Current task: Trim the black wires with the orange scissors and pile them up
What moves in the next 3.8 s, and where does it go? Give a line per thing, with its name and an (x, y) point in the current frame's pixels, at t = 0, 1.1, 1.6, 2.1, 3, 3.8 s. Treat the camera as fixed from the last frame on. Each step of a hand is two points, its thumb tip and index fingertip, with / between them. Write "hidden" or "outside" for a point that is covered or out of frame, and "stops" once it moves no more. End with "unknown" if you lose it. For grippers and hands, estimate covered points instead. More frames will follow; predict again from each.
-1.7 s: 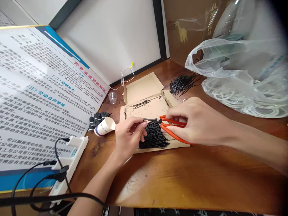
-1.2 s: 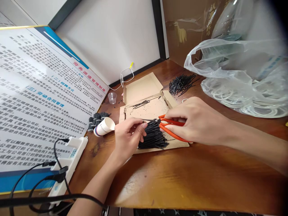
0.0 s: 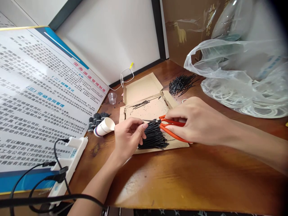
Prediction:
orange-handled scissors: (166, 125) (166, 126) (165, 126) (166, 114) (170, 107) (167, 117)
short black wire: hidden hidden hidden hidden (145, 124) (140, 117)
left hand: (148, 124)/(143, 128) (149, 123)/(142, 128) (148, 123)/(141, 129) (142, 119)/(140, 122) (145, 126)/(146, 127) (142, 117)/(144, 119)
right hand: (166, 125)/(182, 129) (164, 127)/(183, 130) (166, 128)/(182, 130) (164, 115)/(175, 120) (166, 108)/(180, 111) (165, 117)/(177, 121)

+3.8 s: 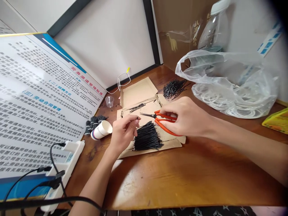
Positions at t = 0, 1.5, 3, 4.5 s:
orange-handled scissors: (161, 119) (159, 123) (161, 118) (171, 103)
right hand: (159, 119)/(170, 123) (159, 124)/(175, 126) (158, 117)/(173, 124) (163, 106)/(169, 108)

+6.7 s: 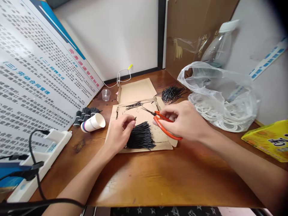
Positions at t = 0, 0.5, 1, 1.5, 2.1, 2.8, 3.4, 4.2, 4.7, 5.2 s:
orange-handled scissors: (161, 119) (157, 125) (155, 128) stops
left hand: (134, 121)/(135, 122) (135, 123)/(138, 124) (136, 123)/(138, 127) (136, 123)/(139, 127) (135, 123)/(139, 127) (135, 123)/(140, 126) (135, 123)/(137, 126) stops
right hand: (156, 120)/(163, 124) (155, 125)/(161, 131) (155, 128)/(168, 133) (155, 127)/(165, 134) (155, 129)/(164, 135) (155, 128)/(166, 135) (154, 128)/(166, 135) (154, 129)/(169, 135) (154, 129)/(168, 135) (155, 129)/(170, 134)

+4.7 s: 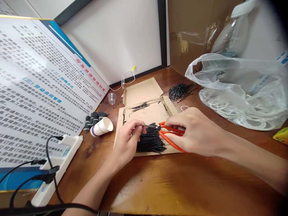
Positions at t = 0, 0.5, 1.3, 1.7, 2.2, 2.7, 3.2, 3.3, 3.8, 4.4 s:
orange-handled scissors: (166, 130) (166, 130) (168, 125) (172, 112) (172, 112) (171, 114) (169, 122) (167, 125) (167, 127) (166, 127)
short black wire: (141, 126) (141, 125) (141, 123) (143, 104) (144, 104) hidden hidden hidden hidden hidden
short black wire: hidden hidden hidden hidden hidden (150, 127) (147, 125) (146, 124) (142, 123) (142, 123)
left hand: (142, 125)/(146, 130) (142, 125)/(145, 130) (140, 123)/(144, 126) (140, 103)/(143, 106) (141, 103)/(141, 105) (150, 128)/(151, 129) (147, 126)/(148, 128) (147, 125)/(148, 127) (144, 124)/(143, 126) (143, 124)/(144, 126)
right hand: (164, 131)/(179, 137) (164, 131)/(182, 136) (166, 125)/(182, 130) (171, 113)/(186, 115) (171, 113)/(186, 116) (171, 116)/(185, 118) (166, 123)/(179, 128) (164, 126)/(175, 132) (165, 128)/(181, 134) (166, 128)/(184, 134)

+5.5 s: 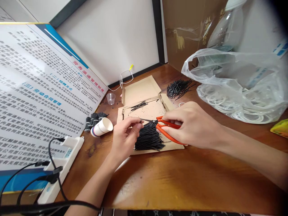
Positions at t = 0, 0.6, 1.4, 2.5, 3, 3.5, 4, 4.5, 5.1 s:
orange-handled scissors: (163, 125) (169, 104) (170, 110) (164, 123) stops
short black wire: (140, 122) (140, 101) hidden hidden hidden hidden hidden hidden hidden
short black wire: hidden hidden (145, 124) (141, 120) stops
left hand: (140, 123)/(143, 124) (137, 102)/(141, 102) (143, 125)/(145, 127) (142, 122)/(145, 127) (142, 122)/(145, 131) (142, 122)/(146, 131) (142, 121)/(146, 131) (142, 122)/(147, 125) (143, 123)/(145, 128)
right hand: (162, 124)/(179, 130) (169, 105)/(183, 110) (167, 111)/(178, 116) (164, 123)/(181, 128) (163, 124)/(179, 130) (163, 125)/(178, 130) (162, 125)/(178, 130) (163, 125)/(178, 130) (163, 125)/(181, 130)

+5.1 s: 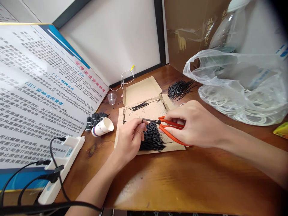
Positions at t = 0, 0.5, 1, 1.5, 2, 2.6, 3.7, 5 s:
orange-handled scissors: (165, 125) (164, 125) (165, 124) (172, 109) (172, 107) (170, 111) (164, 124) (164, 126)
short black wire: (142, 121) (142, 122) (143, 122) (139, 114) (141, 102) hidden hidden hidden
short black wire: hidden hidden hidden hidden hidden (145, 127) (143, 121) (143, 122)
left hand: (144, 123)/(146, 128) (144, 124)/(146, 129) (144, 124)/(146, 128) (141, 115)/(142, 114) (140, 103)/(140, 104) (144, 127)/(146, 130) (144, 123)/(145, 128) (144, 123)/(146, 129)
right hand: (164, 126)/(182, 131) (163, 125)/(181, 129) (164, 124)/(182, 129) (167, 110)/(183, 117) (168, 109)/(181, 114) (166, 114)/(179, 118) (162, 126)/(176, 130) (163, 126)/(180, 131)

